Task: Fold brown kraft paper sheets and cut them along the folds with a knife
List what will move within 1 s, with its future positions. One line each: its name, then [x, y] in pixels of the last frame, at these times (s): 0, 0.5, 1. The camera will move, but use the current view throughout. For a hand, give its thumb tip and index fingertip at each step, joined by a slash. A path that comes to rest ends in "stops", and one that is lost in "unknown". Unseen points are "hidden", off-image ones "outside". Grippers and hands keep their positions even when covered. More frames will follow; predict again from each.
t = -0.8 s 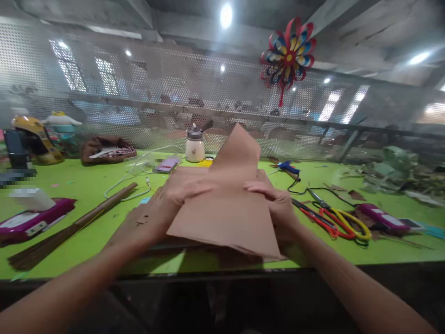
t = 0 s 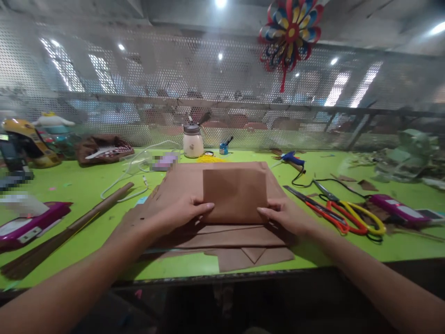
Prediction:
left hand: [220, 207]/[208, 219] [221, 196]/[210, 203] [213, 195]/[214, 199]
right hand: [258, 211]/[266, 222] [255, 205]/[262, 213] [253, 200]/[261, 203]

